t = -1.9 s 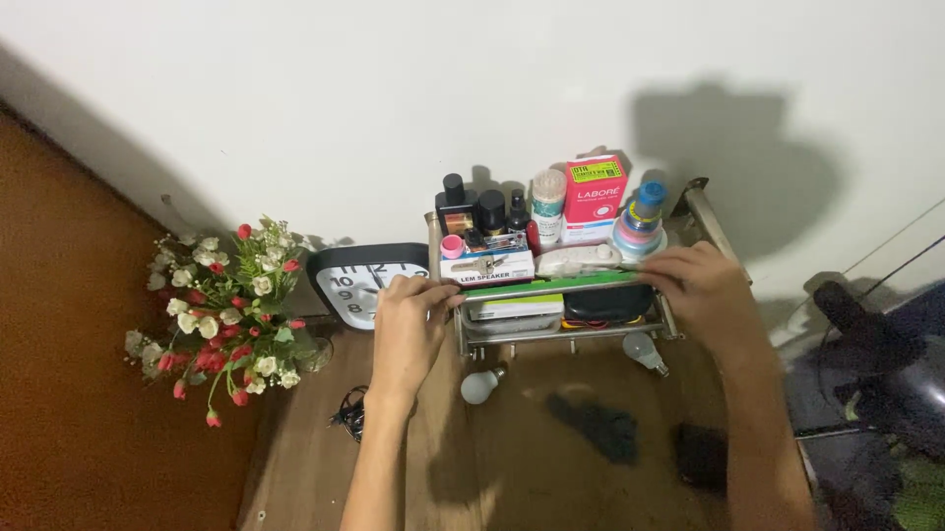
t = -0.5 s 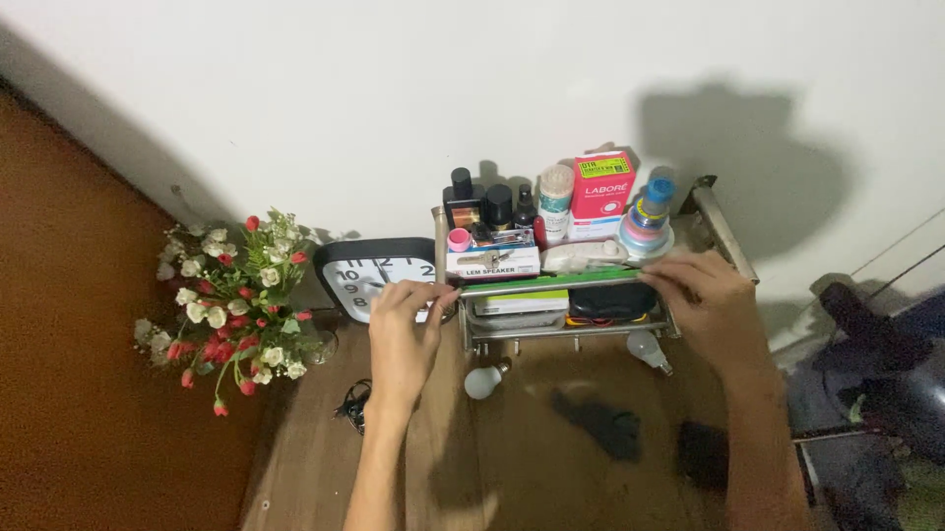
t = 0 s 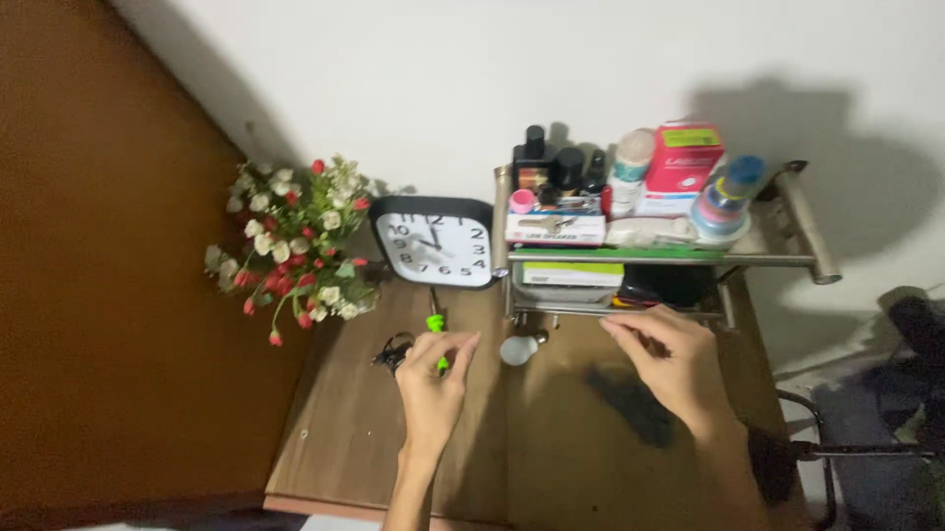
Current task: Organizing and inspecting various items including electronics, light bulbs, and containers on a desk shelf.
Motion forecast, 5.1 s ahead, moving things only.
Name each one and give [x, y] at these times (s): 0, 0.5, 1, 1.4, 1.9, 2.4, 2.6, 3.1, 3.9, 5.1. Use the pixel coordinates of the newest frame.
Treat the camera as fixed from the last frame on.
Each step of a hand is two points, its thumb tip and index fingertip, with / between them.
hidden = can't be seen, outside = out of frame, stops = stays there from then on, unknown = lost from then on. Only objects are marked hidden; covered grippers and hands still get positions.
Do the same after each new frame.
small metal scissors: hidden [406, 363] [410, 355] [398, 347] [385, 338] [425, 356] [448, 363] [500, 395] [547, 386] [534, 370]
green soldering iron with black cord: [436, 327] [436, 327] [436, 327] [401, 316] [405, 320] [423, 338] [422, 342] [443, 349] stops
left hand: [473, 342]/[468, 337] [419, 423]/[418, 415] [394, 366]/[389, 356] [394, 357]/[384, 346] [383, 375]/[376, 363] [393, 379]/[386, 366] [402, 376]/[394, 370] [510, 405]/[513, 405] [544, 406]/[548, 397] [498, 354]/[495, 345]
right hand: [611, 331]/[613, 317] [496, 393]/[495, 380] [429, 362]/[430, 362] [421, 346]/[417, 344] [412, 345]/[412, 344] [446, 377]/[449, 371] [466, 389]/[468, 381] [517, 424]/[518, 415] [548, 424]/[538, 426] [580, 395]/[579, 373]

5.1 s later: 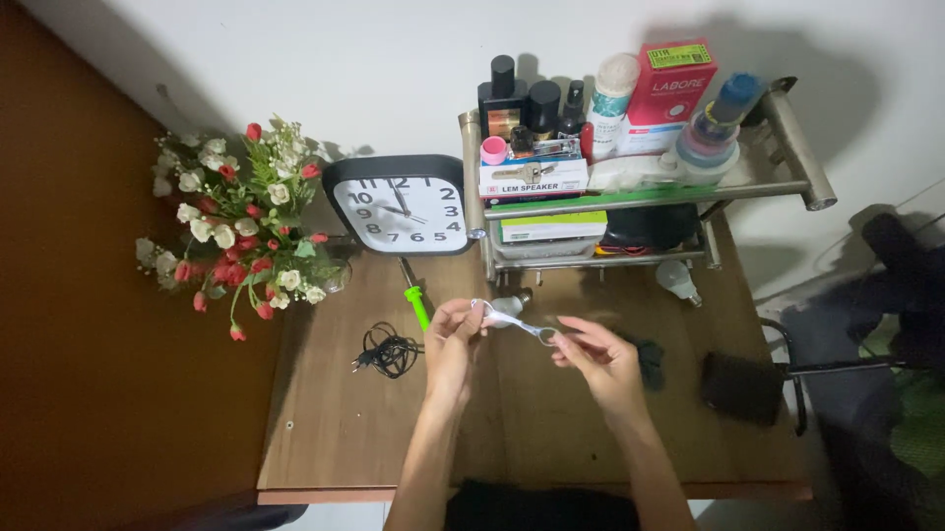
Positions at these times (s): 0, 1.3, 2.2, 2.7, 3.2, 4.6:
small metal scissors: [515, 322] [515, 328] [512, 325] [523, 326] [533, 329] [558, 315]
left hand: [476, 311]/[473, 302] [495, 312]/[484, 290] [511, 298]/[518, 290] [520, 300]/[531, 304] [532, 312]/[543, 318] [541, 308]/[545, 301]
right hand: [565, 341]/[562, 319] [541, 346]/[542, 330] [516, 361]/[507, 351] [525, 355]/[516, 348] [536, 352]/[528, 347] [572, 317]/[565, 307]

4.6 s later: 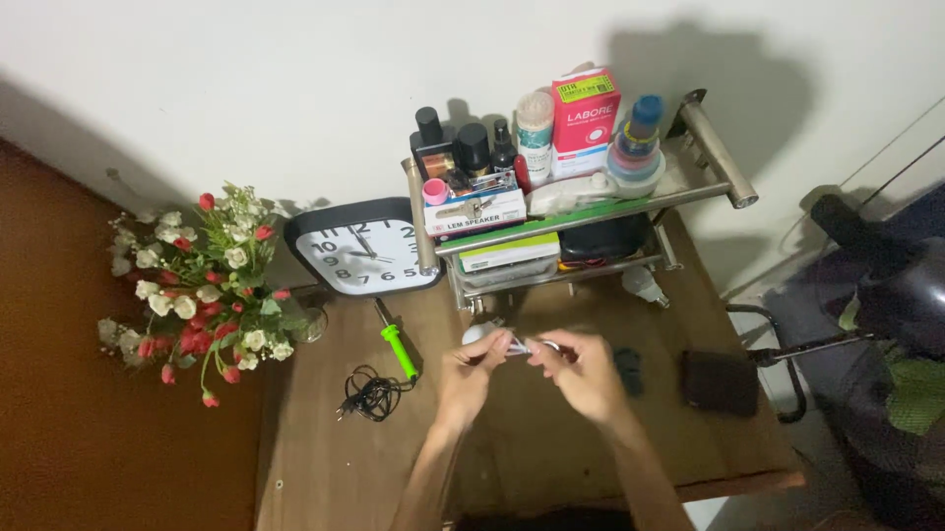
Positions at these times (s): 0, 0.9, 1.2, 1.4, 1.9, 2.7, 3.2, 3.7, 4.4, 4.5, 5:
small metal scissors: [523, 347] [673, 214] [715, 168] [702, 152] [689, 137] [671, 168] [653, 176] [664, 170] [686, 159] stops
left hand: [505, 342]/[509, 334] [645, 207]/[674, 175] [695, 122]/[705, 116] [705, 92]/[703, 97] [672, 102]/[679, 93] [660, 130]/[660, 127] [644, 159]/[649, 142] [644, 158]/[651, 145] [733, 120]/[724, 116] [748, 142]/[744, 148] [597, 319]/[599, 304]
right hand: [535, 346]/[528, 338] [694, 233]/[691, 214] [714, 160]/[720, 150] [718, 142]/[716, 133] [705, 139]/[705, 137] [692, 167]/[688, 162] [679, 182]/[681, 180] [681, 179]/[679, 182] [744, 143]/[750, 147] [753, 160]/[762, 157] [635, 320]/[643, 302]

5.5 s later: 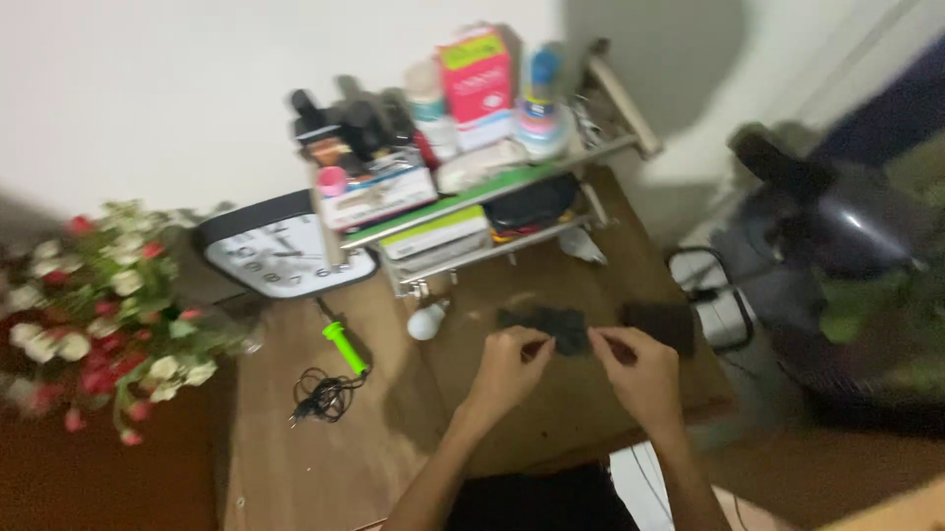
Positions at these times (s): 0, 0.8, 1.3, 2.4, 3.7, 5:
dark brown wallet: [660, 326] [657, 310] [639, 301] [543, 246] [540, 218] [543, 210]
left hand: [550, 344]/[550, 334] [638, 311]/[617, 309] [625, 315]/[613, 309] [532, 276]/[508, 252] [523, 226]/[506, 211] [521, 305]/[526, 308]
right hand: [594, 338]/[598, 331] [679, 318]/[697, 313] [678, 304]/[679, 308] [570, 257]/[576, 234] [562, 199]/[568, 186] [549, 280]/[543, 280]

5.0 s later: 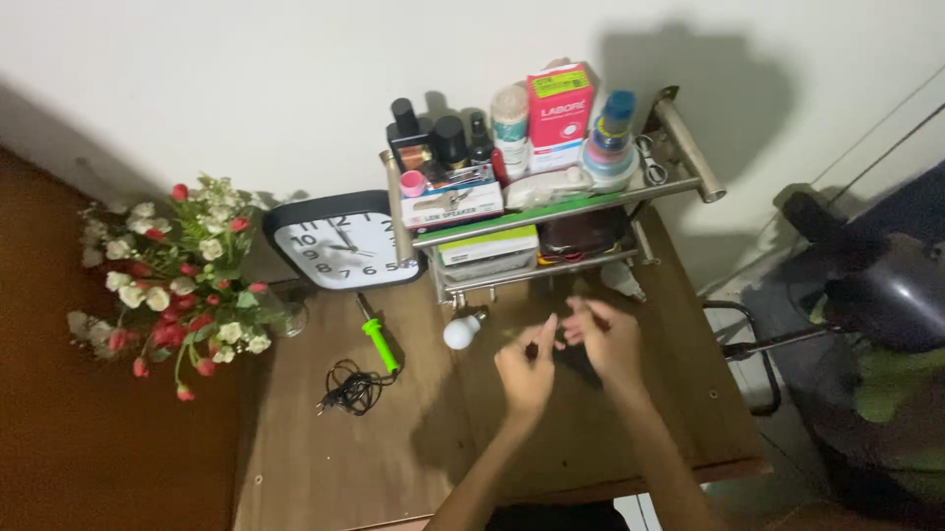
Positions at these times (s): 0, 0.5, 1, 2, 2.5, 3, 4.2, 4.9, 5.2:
dark gray cloth: [577, 358] [577, 358] [577, 358] [571, 334] [520, 377] [526, 382] [504, 392] [508, 396] [502, 400]
left hand: [551, 322]/[554, 327] [472, 382]/[479, 392] [472, 391]/[479, 398] [546, 343]/[546, 322] [493, 408]/[491, 387] [515, 394]/[509, 382] [493, 392]/[484, 382] stops
right hand: [579, 302]/[572, 302] [511, 375]/[507, 377] [510, 385]/[506, 384] [584, 341]/[591, 326] [545, 416]/[543, 401] [538, 392]/[563, 382] [505, 411]/[513, 400] [515, 387]/[519, 384] [500, 399]/[513, 380]

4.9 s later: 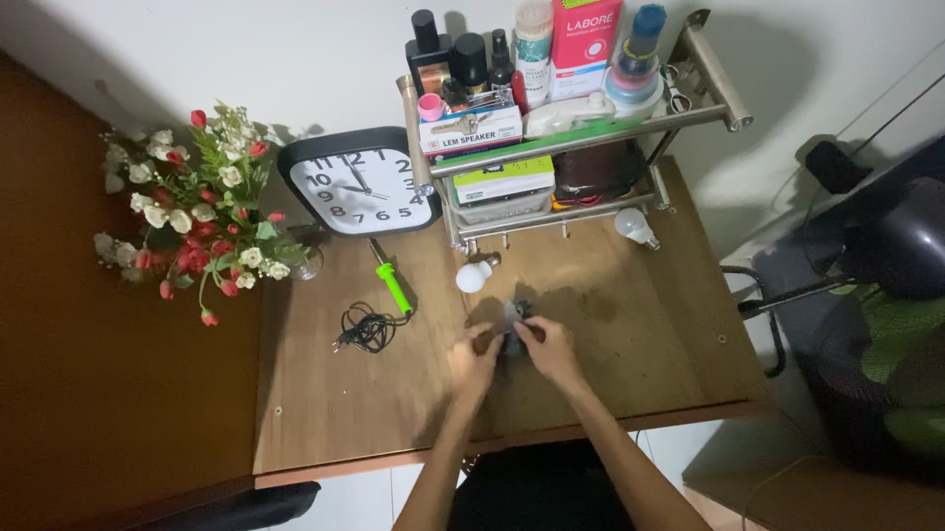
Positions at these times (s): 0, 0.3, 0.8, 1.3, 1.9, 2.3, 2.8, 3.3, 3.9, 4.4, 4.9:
left hand: [499, 337]/[488, 325] [495, 336]/[488, 328] [478, 348]/[464, 344] [483, 320]/[480, 315] [487, 316]/[482, 312] [466, 314]/[462, 312] [479, 338]/[461, 335] [463, 344]/[452, 337] [460, 330]/[458, 319] [503, 345]/[496, 317] [502, 346]/[500, 320]
right hand: [518, 327]/[521, 326] [503, 337]/[516, 321] [537, 349]/[549, 336] [493, 332]/[498, 310] [510, 326]/[514, 317] [520, 304]/[528, 300] [528, 346]/[550, 344] [538, 352]/[548, 339] [550, 331]/[552, 322] [517, 318]/[516, 312] [551, 314]/[543, 306]

